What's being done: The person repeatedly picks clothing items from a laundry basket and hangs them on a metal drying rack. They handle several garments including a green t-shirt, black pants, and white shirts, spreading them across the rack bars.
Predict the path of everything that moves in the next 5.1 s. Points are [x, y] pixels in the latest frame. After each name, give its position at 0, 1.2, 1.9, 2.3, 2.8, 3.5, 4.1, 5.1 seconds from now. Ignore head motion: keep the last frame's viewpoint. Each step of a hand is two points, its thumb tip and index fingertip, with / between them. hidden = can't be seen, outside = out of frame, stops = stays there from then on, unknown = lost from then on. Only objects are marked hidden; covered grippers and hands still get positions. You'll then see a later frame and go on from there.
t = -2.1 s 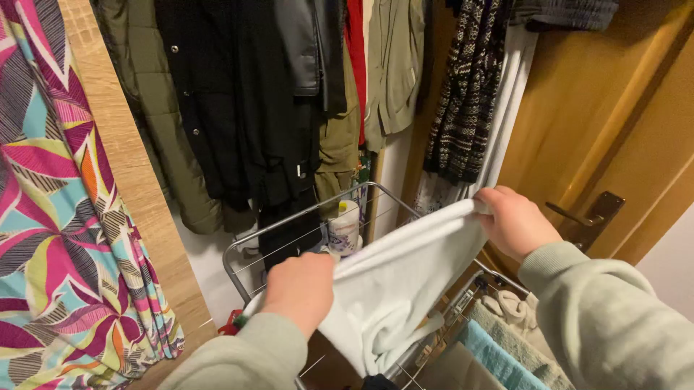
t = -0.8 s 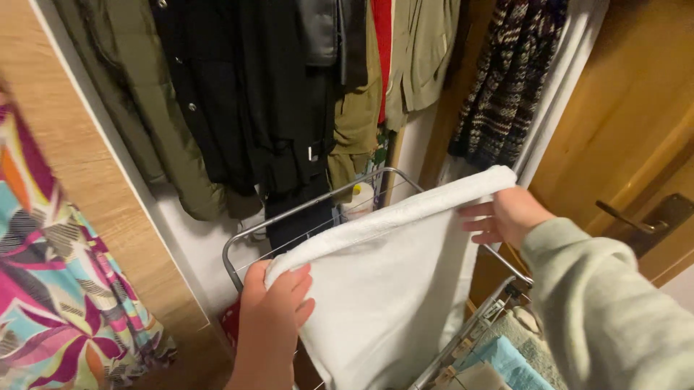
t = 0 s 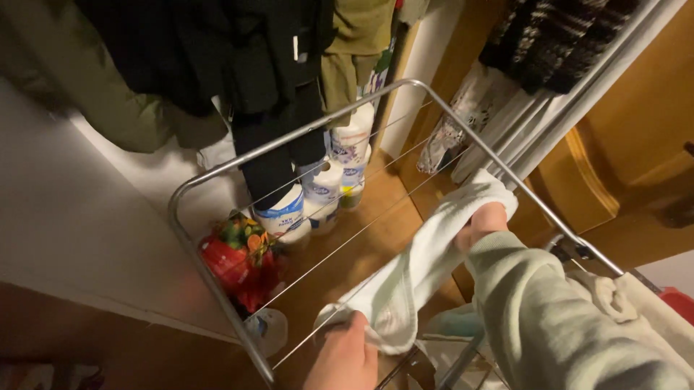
white garment: [418, 265] [429, 277] [438, 272] [430, 285] [430, 285] [430, 285] hidden hidden
left hand: [363, 346]/[360, 334] [380, 348]/[363, 363] [384, 371]/[366, 330] outside outside outside unknown
right hand: [479, 197]/[470, 200] [477, 223]/[461, 218] [478, 241]/[492, 213] [528, 333]/[507, 317] outside outside unknown

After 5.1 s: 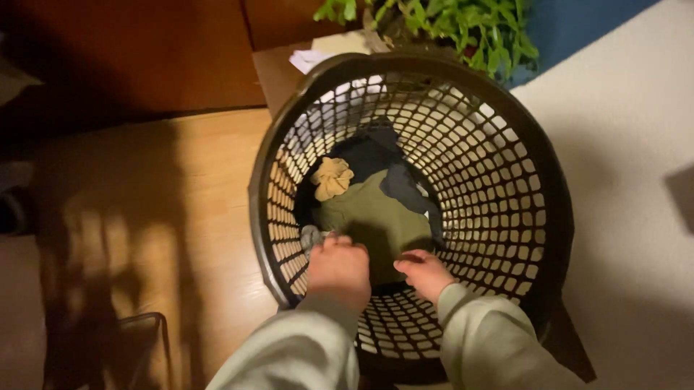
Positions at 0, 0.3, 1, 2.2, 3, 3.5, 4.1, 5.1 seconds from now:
olive green t-shirt with white lettering: [374, 222] [374, 222] [378, 217] [455, 314] hidden hidden hidden hidden
left hand: [356, 265]/[354, 263] [354, 257]/[349, 258] [380, 245]/[377, 258] [457, 215]/[462, 177] unknown
right hand: [396, 263]/[402, 260] [399, 260]/[417, 266] [387, 249]/[391, 249] [424, 273]/[422, 202] unknown

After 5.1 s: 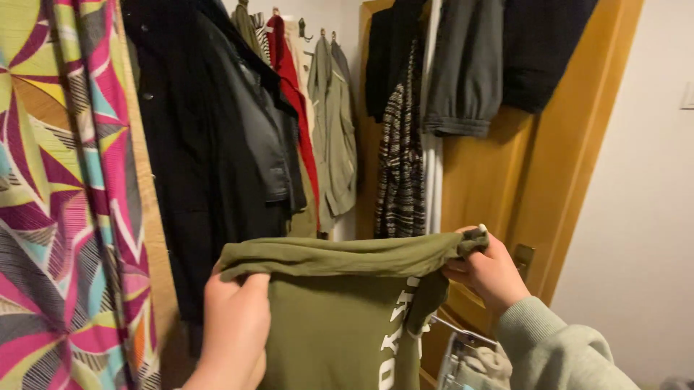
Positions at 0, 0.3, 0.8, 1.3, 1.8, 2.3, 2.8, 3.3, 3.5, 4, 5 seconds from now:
olive green t-shirt with white lettering: [342, 314] [347, 315] [374, 363] [376, 357] outside outside [356, 372] [357, 379] [354, 377] outside [359, 387]
left hand: [267, 268]/[268, 253] [302, 274]/[309, 255] [357, 337]/[363, 334] outside outside outside [317, 356]/[316, 358] outside outside outside outside
right hand: [460, 248]/[452, 244] [427, 282]/[420, 277] [385, 342]/[370, 305] [386, 310]/[381, 308] [387, 382]/[381, 376] [396, 379]/[382, 372] [409, 317]/[406, 307] [407, 311]/[404, 302] [398, 301]/[398, 294] [362, 343]/[362, 340] [397, 335]/[392, 330]

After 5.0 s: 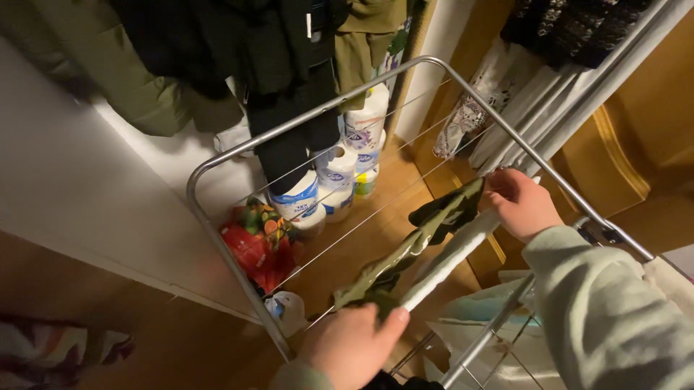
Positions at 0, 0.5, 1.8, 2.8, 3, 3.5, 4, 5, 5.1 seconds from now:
olive green t-shirt with white lettering: [412, 247] [413, 246] [422, 236] [432, 251] [432, 251] [432, 251] hidden hidden hidden
left hand: [403, 308]/[378, 344] [384, 317]/[382, 323] [319, 317]/[330, 324] [362, 328]/[361, 306] [422, 387]/[424, 360] outside outside unknown
right hand: [493, 195]/[487, 182] [462, 203]/[474, 170] [512, 161]/[510, 157] [564, 349]/[559, 337] outside outside unknown

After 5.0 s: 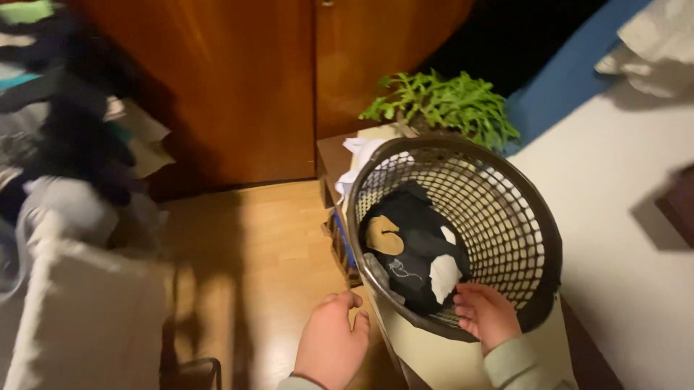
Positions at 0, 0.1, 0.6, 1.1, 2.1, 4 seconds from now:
black garment with white and red print: [403, 271] [403, 271] [403, 271] [411, 285] [432, 223] outside
left hand: [362, 314]/[360, 305] [366, 303]/[366, 296] [409, 260]/[410, 260] [395, 278]/[397, 279] [429, 213]/[433, 222] outside
right hand: [463, 289]/[457, 288] [465, 291]/[461, 288] [453, 266]/[449, 265] [420, 299]/[429, 301] [440, 211]/[432, 213] [129, 287]/[135, 285]

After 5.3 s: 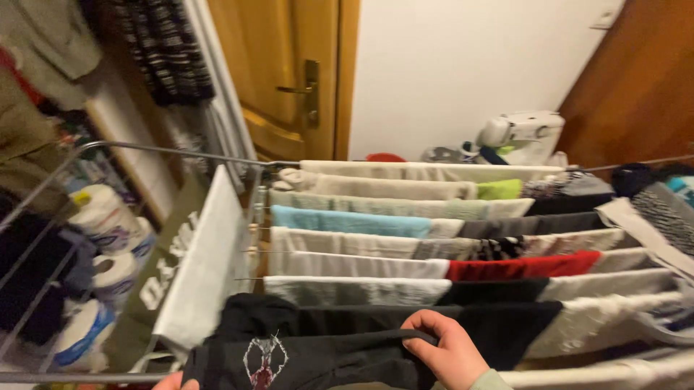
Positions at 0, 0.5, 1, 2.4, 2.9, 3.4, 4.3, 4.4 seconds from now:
black garment with white and red print: [298, 363] [190, 358] [193, 354] hidden hidden hidden hidden hidden
right hand: [408, 344]/[406, 341] [240, 279]/[235, 269] [207, 282]/[205, 276] outside outside outside outside outside

